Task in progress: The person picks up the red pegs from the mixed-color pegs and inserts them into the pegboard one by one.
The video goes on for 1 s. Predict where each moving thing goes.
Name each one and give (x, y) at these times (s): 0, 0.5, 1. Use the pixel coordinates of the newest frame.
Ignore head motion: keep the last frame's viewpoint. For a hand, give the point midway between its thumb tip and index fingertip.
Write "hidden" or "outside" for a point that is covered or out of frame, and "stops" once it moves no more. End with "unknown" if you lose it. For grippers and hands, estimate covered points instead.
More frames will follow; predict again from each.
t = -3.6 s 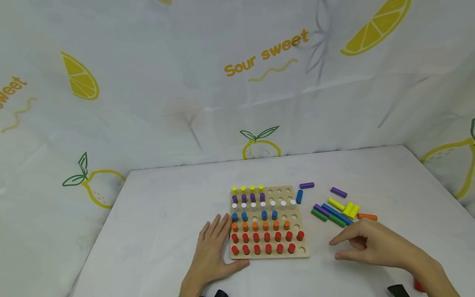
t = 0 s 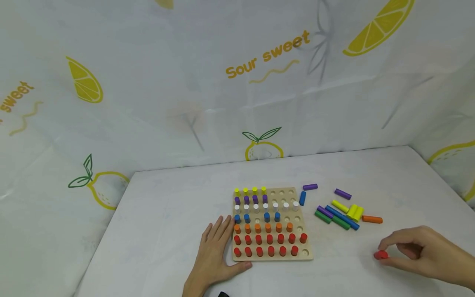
red cylindrical peg: (381, 255) (346, 250) hidden
right hand: (390, 260) (353, 255) unknown

